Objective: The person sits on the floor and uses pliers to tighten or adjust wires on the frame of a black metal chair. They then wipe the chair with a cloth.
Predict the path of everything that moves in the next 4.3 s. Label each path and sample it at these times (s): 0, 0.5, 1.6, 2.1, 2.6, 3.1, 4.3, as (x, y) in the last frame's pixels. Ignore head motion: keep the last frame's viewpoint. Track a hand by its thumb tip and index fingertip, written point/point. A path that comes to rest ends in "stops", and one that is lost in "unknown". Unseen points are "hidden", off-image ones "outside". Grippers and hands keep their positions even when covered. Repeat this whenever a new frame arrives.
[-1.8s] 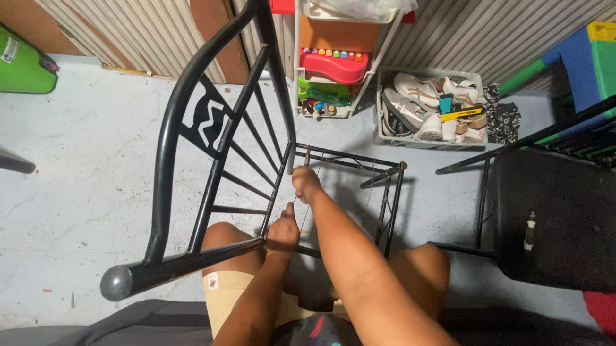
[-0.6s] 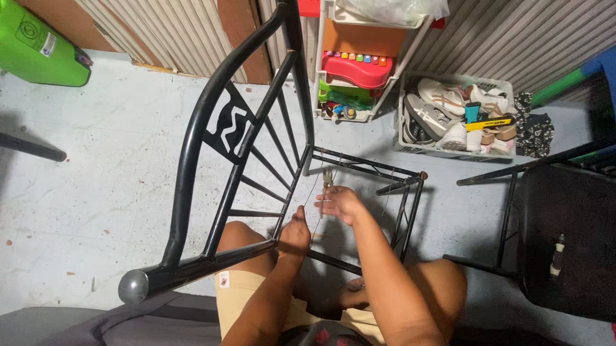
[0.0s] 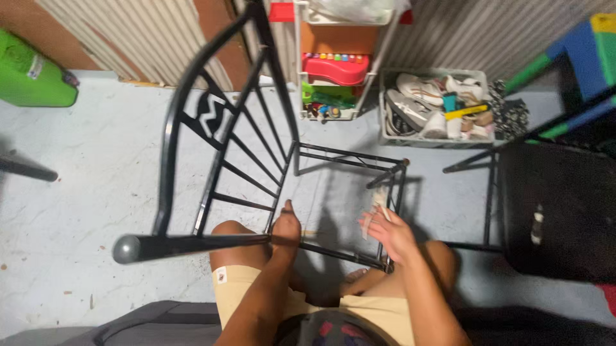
black metal chair frame without a seat: (280, 187) (280, 187) (280, 187) (279, 177) (306, 135) (319, 136) (320, 128)
pliers with pale handles: (377, 204) (443, 265) (416, 230) (402, 204) (359, 245) (351, 266) (394, 213)
left hand: (287, 205)/(289, 212) (297, 221)/(293, 208) (258, 248)/(241, 241) (242, 201)/(241, 209) (253, 105)/(250, 104) (274, 115)/(256, 97) (265, 217)/(264, 216)
right hand: (380, 215)/(374, 207) (442, 273)/(436, 264) (403, 230)/(405, 231) (393, 200)/(389, 205) (352, 247)/(347, 246) (345, 262)/(336, 264) (388, 219)/(391, 219)

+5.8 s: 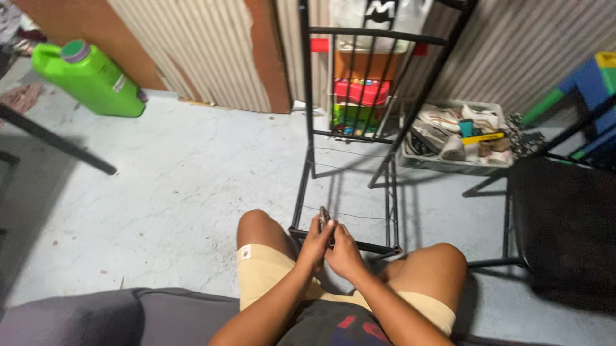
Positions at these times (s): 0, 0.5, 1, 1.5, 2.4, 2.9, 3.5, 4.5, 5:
pliers with pale handles: (324, 222) (252, 277) outside hidden hidden hidden hidden hidden hidden
left hand: (330, 223)/(329, 217) (254, 258)/(254, 254) outside outside (370, 240)/(364, 217) (338, 247)/(341, 241) (337, 223)/(335, 211) (360, 96)/(356, 78) (196, 105)/(187, 92)
right hand: (325, 245)/(331, 224) (264, 305)/(255, 283) (289, 266)/(284, 252) (296, 260)/(292, 244) (418, 252)/(426, 232) (405, 255)/(413, 241) (356, 246)/(360, 233) (374, 106)/(370, 81) (225, 87)/(218, 56)

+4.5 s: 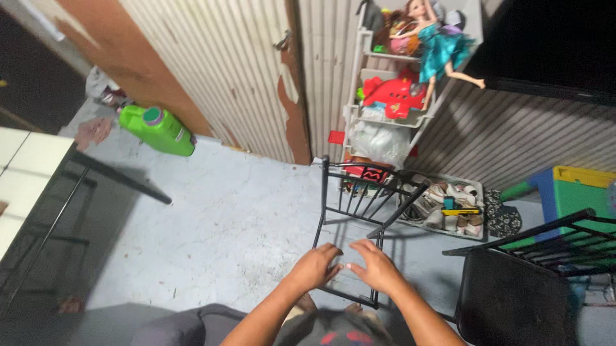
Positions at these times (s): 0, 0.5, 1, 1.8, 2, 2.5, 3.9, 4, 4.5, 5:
left hand: (340, 268)/(341, 253) (247, 262)/(243, 250) (138, 251)/(136, 240) (32, 287)/(26, 282) outside (8, 314)/(1, 307) outside outside outside outside
right hand: (350, 268)/(352, 246) (264, 257)/(263, 234) (141, 240)/(141, 220) (3, 258)/outside outside (23, 267)/(25, 263) outside outside outside outside

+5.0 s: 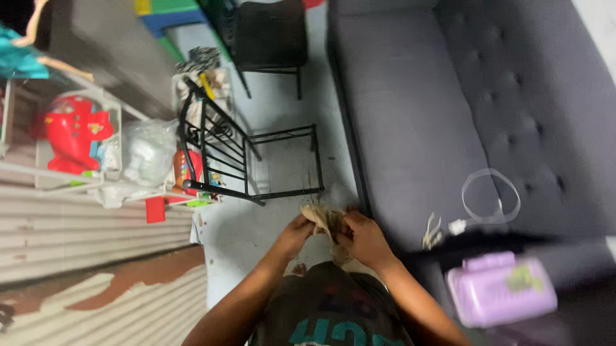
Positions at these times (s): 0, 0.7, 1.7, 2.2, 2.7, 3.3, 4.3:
beige cloth rag: (327, 225) (259, 247) (174, 296) (243, 289) (318, 257) (323, 281) (281, 212)
left hand: (313, 223)/(320, 215) (266, 239)/(262, 231) (211, 286)/(209, 279) (235, 292)/(231, 286) (332, 305)/(330, 307) (355, 303)/(352, 303) (281, 284)/(283, 288)
right hand: (337, 236)/(347, 232) (283, 243)/(284, 226) (230, 252)/(227, 240) (272, 238)/(250, 231) (305, 223)/(300, 216) (297, 224)/(288, 225) (273, 179)/(267, 179)

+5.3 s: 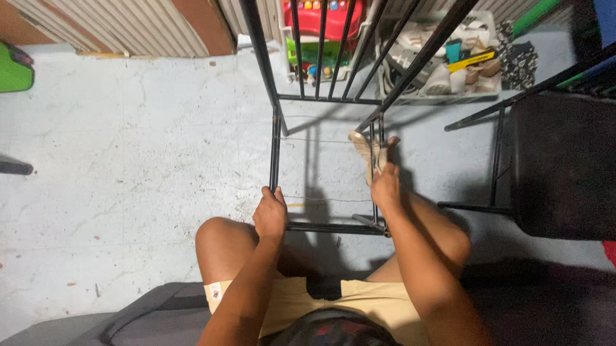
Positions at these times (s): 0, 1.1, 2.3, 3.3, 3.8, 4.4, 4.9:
beige cloth rag: (371, 154) (368, 187) (354, 168) (363, 178) (366, 150) (360, 189) (371, 213)
right hand: (373, 172)/(381, 170) (388, 171)/(379, 174) (367, 158)/(395, 134) (394, 163)/(388, 162) (367, 139)/(378, 129) (374, 187)/(376, 182) (392, 218)/(388, 211)

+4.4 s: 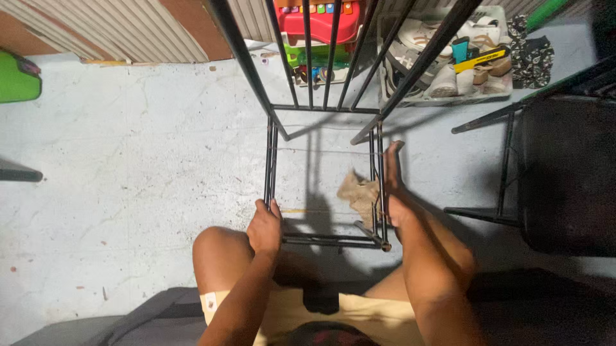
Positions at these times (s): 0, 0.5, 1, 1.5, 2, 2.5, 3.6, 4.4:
beige cloth rag: (361, 195) (372, 220) (383, 239) (317, 248) (327, 234) (297, 203) (278, 158) (286, 100)
left hand: (274, 200)/(265, 207) (273, 199)/(264, 205) (271, 193)/(282, 199) (262, 197)/(281, 202) (278, 203)/(292, 213) (268, 206)/(283, 213) (269, 207)/(279, 216) (273, 208)/(280, 219)
right hand: (374, 194)/(377, 188) (393, 226)/(390, 218) (368, 263)/(354, 242) (285, 252)/(284, 242) (337, 223)/(338, 210) (273, 191)/(272, 185) (269, 157)/(270, 153) (295, 92)/(290, 78)

